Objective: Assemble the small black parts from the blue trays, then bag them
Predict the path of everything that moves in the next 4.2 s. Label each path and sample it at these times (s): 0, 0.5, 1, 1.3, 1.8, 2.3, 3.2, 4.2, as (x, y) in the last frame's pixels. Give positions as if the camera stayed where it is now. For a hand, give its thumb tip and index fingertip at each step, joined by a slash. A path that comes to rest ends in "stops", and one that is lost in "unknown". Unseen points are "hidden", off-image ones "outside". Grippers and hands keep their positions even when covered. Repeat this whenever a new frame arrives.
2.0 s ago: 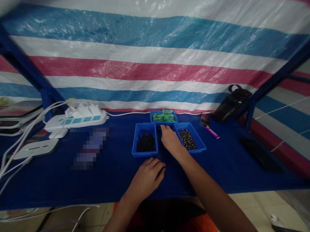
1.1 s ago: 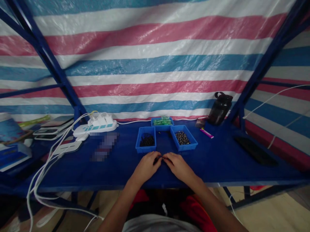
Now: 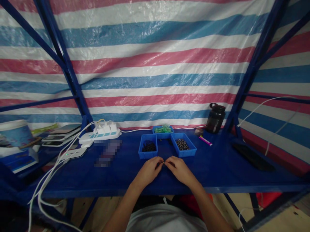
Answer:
small black plastic part: (162, 162) (163, 164) (164, 162) (163, 163) (167, 159) (170, 159) (166, 161) (166, 161)
left hand: (163, 164)/(165, 164) (163, 165)/(164, 165) (163, 164)/(165, 164) (163, 165)/(165, 164) (167, 162)/(168, 161) (170, 165)/(169, 164) (164, 163)/(165, 165) (164, 162)/(165, 164)

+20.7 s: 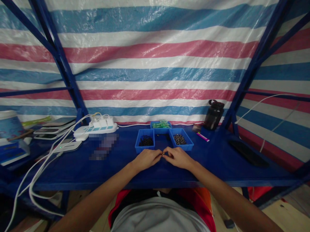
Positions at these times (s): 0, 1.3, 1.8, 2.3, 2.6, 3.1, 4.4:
small black metal-tipped insert: (158, 135) hidden (162, 153) (162, 152) (162, 152) (163, 153) hidden
right hand: (164, 157)/(163, 155) (163, 144)/(159, 144) (163, 155)/(158, 152) (164, 156)/(158, 152) (163, 155)/(161, 155) (164, 156)/(162, 156) (162, 151)/(163, 153)

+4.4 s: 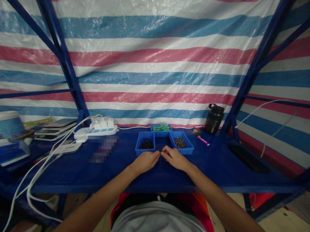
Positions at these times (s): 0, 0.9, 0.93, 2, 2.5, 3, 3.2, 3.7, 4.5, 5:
right hand: (162, 154)/(163, 156) (162, 155)/(162, 159) (162, 155)/(162, 159) (162, 155)/(164, 160) stops

